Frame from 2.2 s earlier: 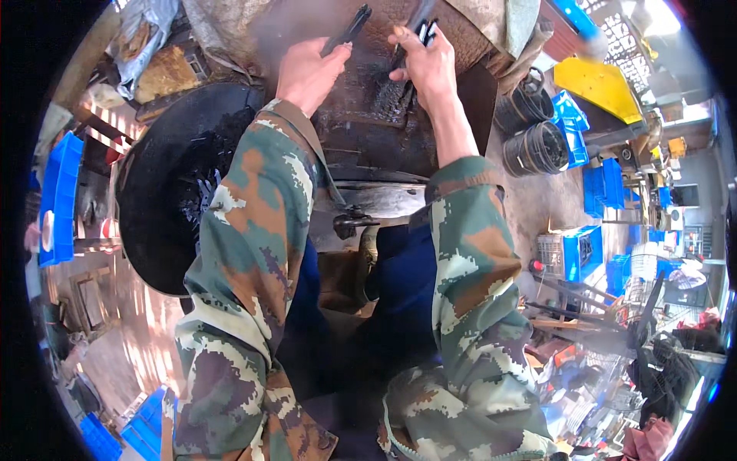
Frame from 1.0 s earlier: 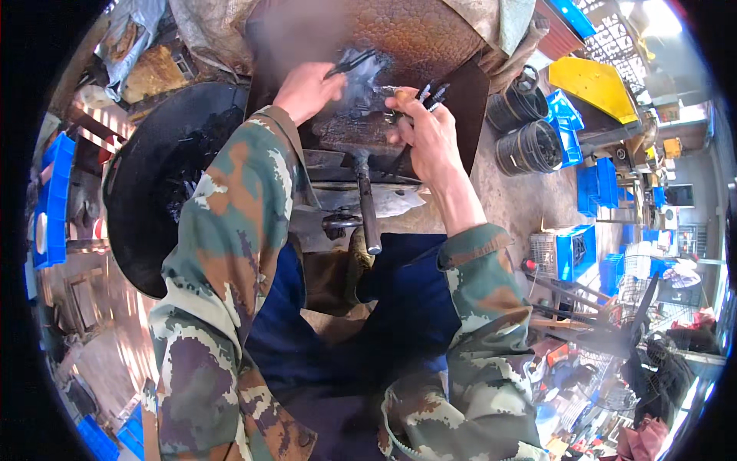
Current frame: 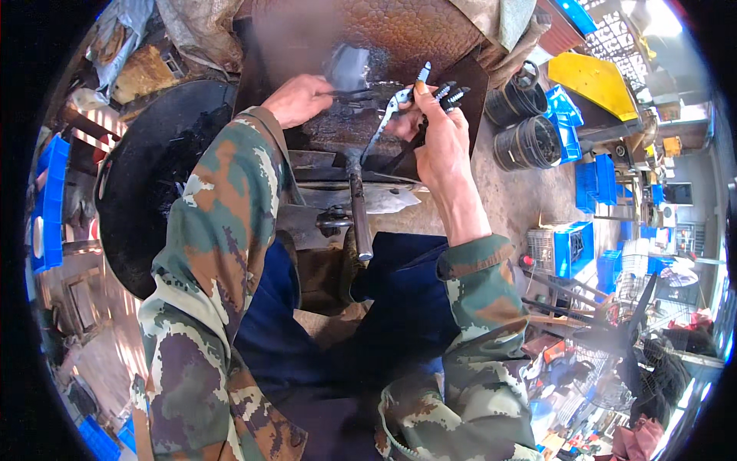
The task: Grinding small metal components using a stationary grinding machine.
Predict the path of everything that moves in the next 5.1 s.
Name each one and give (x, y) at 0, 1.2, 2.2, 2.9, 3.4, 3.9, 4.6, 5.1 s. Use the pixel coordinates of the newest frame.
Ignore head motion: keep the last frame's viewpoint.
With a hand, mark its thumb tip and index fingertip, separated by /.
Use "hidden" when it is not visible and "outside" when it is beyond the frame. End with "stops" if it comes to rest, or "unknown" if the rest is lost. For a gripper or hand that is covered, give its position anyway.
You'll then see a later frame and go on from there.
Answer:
pivoting grinder fixture with metal handle: (354, 152) (354, 152) (357, 118) (372, 67) (375, 61) (396, 62) (406, 64) (417, 66)
bunch of dark metal blade blanks: (440, 106) (439, 109) (408, 95) (414, 33) (415, 37) (435, 36) (441, 23) (452, 23)
dark metal blade blank: (343, 92) (364, 88) hidden (318, 43) (318, 42) (337, 38) (337, 41) (345, 38)
dark metal blade blank: (329, 92) (331, 75) (315, 21) (354, 27) (358, 31) (381, 29) (374, 30) hidden
left hand: (329, 102)/(331, 97) (321, 83)/(318, 83) (316, 30)/(314, 30) (350, 39)/(347, 37) (354, 42)/(352, 41) (363, 43)/(361, 44) (361, 46)/(361, 48) (367, 47)/(366, 48)
right hand: (422, 87)/(411, 95) (416, 101)/(410, 108) (372, 90)/(380, 83) (391, 14)/(391, 21) (391, 12)/(389, 20) (401, 15)/(398, 22) (420, 25)/(416, 23) (442, 45)/(430, 15)

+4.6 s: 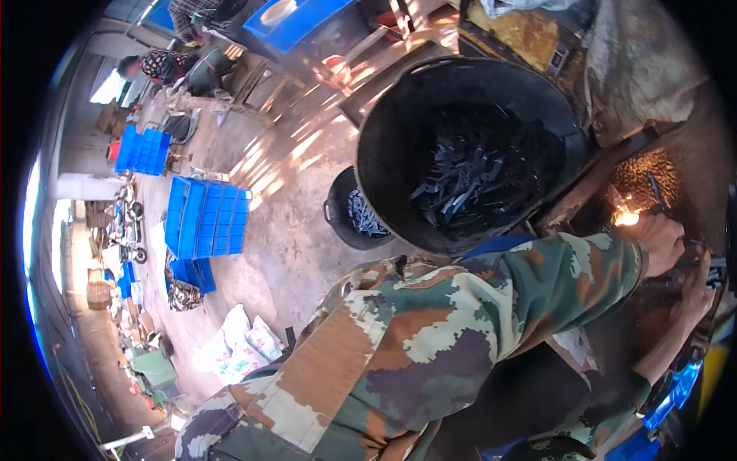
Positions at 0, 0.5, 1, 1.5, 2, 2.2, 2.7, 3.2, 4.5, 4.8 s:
pivoting grinder fixture with metal handle: (674, 277) (674, 281) (674, 278) (664, 268) (661, 266) (664, 264) (672, 268) (671, 269) (608, 303) (608, 303)
bunch of dark metal blade blanks: (709, 274) (711, 277) (712, 276) (698, 274) (697, 275) (697, 274) (700, 279) (701, 276) (647, 346) (658, 326)
dark metal blade blank: (658, 196) (660, 194) (658, 193) (647, 190) (661, 198) (657, 194) (659, 197) (655, 192) (645, 290) (656, 286)
dark metal blade blank: (689, 242) hidden hidden hidden (677, 226) (680, 232) (687, 240) (687, 240) (632, 241) (661, 251)
left hand: (675, 243)/(672, 241) (675, 245)/(673, 242) (672, 239)/(669, 237) (672, 243)/(665, 245) (673, 233)/(669, 218) (675, 243)/(669, 228) (678, 244)/(673, 239) (679, 245)/(672, 240) (625, 236)/(624, 231) (652, 260)/(644, 259)
right hand: (702, 260)/(701, 251) (695, 282)/(709, 254) (704, 258)/(699, 256) (681, 269)/(701, 246) (704, 245)/(698, 245) (702, 247)/(695, 248) (706, 247)/(697, 248) (708, 249)/(698, 251) (643, 326)/(639, 320) (669, 305)/(666, 297)

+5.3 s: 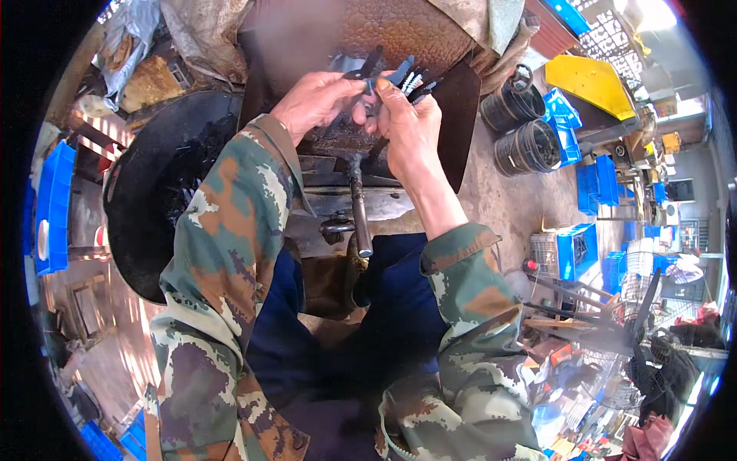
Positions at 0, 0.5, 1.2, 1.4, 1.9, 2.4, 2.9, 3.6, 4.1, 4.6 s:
pivoting grinder fixture with metal handle: (354, 152) (354, 152) (354, 152) (354, 152) (363, 150) (373, 119) (392, 85) (381, 81) (374, 81) (374, 79)
bunch of dark metal blade blanks: (409, 98) (424, 104) (427, 140) (416, 143) (399, 197) (423, 151) (424, 44) (418, 44) stops
dark metal blade blank: (378, 88) (391, 97) (411, 119) hidden hidden hidden hidden hidden hidden hidden
dark metal blade blank: (364, 69) (343, 105) (346, 110) (346, 110) hidden hidden hidden hidden (323, 52) (321, 52)
left hand: (362, 85)/(369, 97) (328, 105)/(331, 106) (320, 115)/(337, 108) (325, 110)/(329, 106) (320, 99)/(312, 101) (335, 64)/(326, 63) (343, 64)/(337, 63) (271, 66)/(272, 64) (163, 221)/(165, 195) (166, 221)/(170, 193)
right hand: (384, 83)/(379, 82) (401, 84)/(391, 105) (438, 99)/(420, 105) (429, 97)/(417, 109) (390, 200)/(374, 184) (394, 160)/(391, 140) (398, 33)/(402, 33) (397, 25)/(402, 22) (388, 24)/(395, 23) (389, 23)/(395, 22)

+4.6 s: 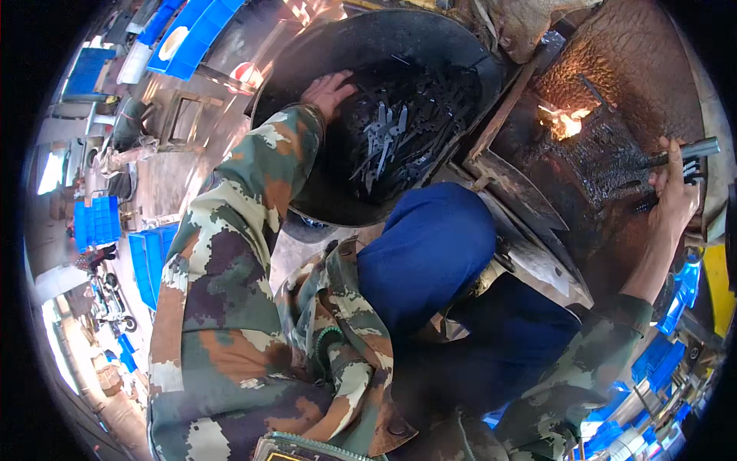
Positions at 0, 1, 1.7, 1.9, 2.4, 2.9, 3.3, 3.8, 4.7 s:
pivoting grinder fixture with metal handle: (622, 165) (626, 165) (622, 165) (620, 159) (616, 161) (609, 158) (617, 159) (619, 163) (612, 176)
bunch of dark metal blade blanks: (677, 176) (681, 183) (673, 186) (672, 182) (666, 179) (663, 175) (668, 174) (670, 177) (667, 165)
dark metal blade blank: hidden hidden (322, 126) (317, 134) (320, 138) (305, 118) (380, 148) (358, 142) (680, 112)
left hand: (331, 110)/(353, 89) (330, 113)/(348, 98) (314, 124)/(324, 109) (306, 141)/(314, 124) (302, 142)/(307, 125) (292, 129)/(292, 111) (375, 157)/(372, 136) (347, 131)/(375, 108) (677, 135)/(685, 117)
right hand: (672, 141)/(671, 139) (675, 145)/(666, 144) (673, 141)/(662, 141) stops

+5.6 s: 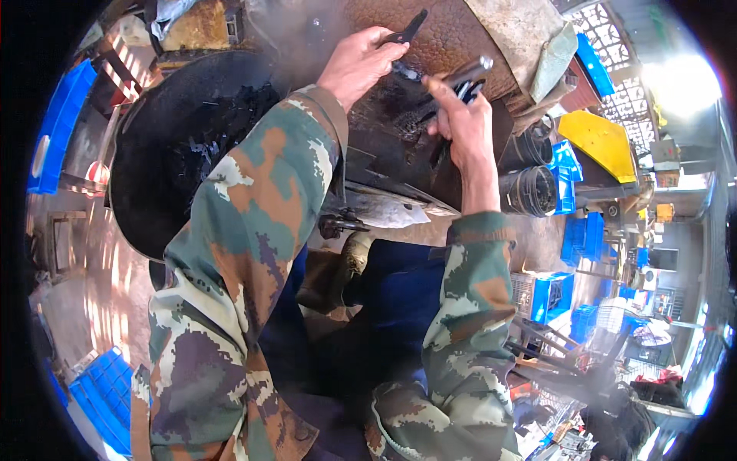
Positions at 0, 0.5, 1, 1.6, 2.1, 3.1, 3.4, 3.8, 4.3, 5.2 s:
pivoting grinder fixture with metal handle: (415, 115) (387, 164) (387, 166) (387, 166) (387, 166) (387, 166) (387, 171) (410, 146) (425, 116) (413, 96)
bunch of dark metal blade blanks: (458, 106) (391, 211) (465, 155) (463, 134) (469, 172) (468, 183) (404, 227) (455, 182) (487, 80) (466, 78)
dark metal blade blank: hidden (407, 111) (407, 111) (435, 118) (450, 142) hidden hidden hidden hidden hidden
dark metal blade blank: (403, 32) (385, 100) (388, 91) (411, 90) (384, 116) hidden hidden hidden hidden (369, 53)
left hand: (403, 46)/(408, 46) (378, 102)/(372, 102) (381, 99)/(377, 100) (408, 100)/(404, 113) (367, 119)/(372, 114) (379, 101)/(367, 98) (371, 100)/(357, 96) (384, 79)/(377, 74) (395, 79)/(391, 77) (205, 100)/(203, 103)
right hand: (433, 84)/(433, 88) (393, 219)/(386, 196) (447, 135)/(439, 136) (443, 112)/(436, 118) (476, 127)/(461, 137) (442, 179)/(441, 172) (400, 229)/(387, 206) (419, 185)/(420, 164) (457, 67)/(456, 64) (451, 47)/(452, 47)

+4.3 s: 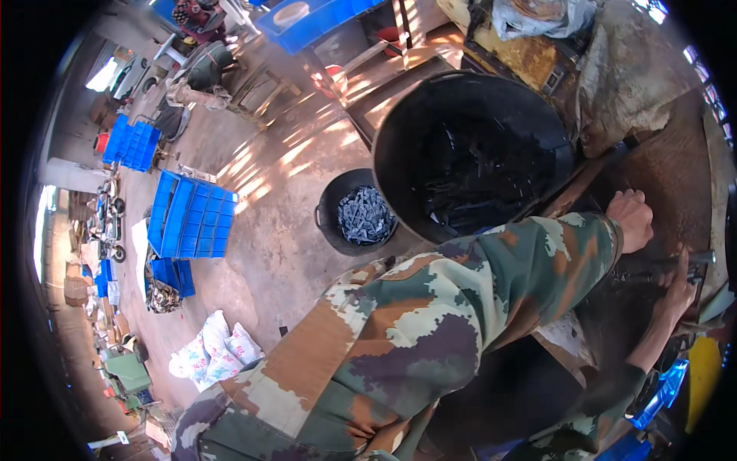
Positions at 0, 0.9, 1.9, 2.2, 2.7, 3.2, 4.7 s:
pivoting grinder fixture with metal handle: (639, 272) (644, 252) (638, 253) (643, 254) (655, 264) (648, 269) (645, 261)
bunch of dark metal blade blanks: (689, 277) (680, 266) (682, 263) (685, 261) (689, 262) (689, 271) (674, 268)
dark metal blade blank: hidden hidden (466, 129) (583, 139) (699, 227) (673, 216) hidden
left hand: (645, 231)/(643, 226) (517, 122)/(510, 120) (478, 115)/(477, 113) (578, 151)/(588, 150) (688, 226)/(694, 228) (665, 223)/(666, 228) (661, 214)/(658, 228)
right hand: (680, 252)/(680, 247) (687, 235)/(686, 234) (683, 241)/(683, 238) (683, 237)/(684, 234) (682, 242)/(675, 248) (687, 243)/(681, 244) (687, 234)/(682, 238)

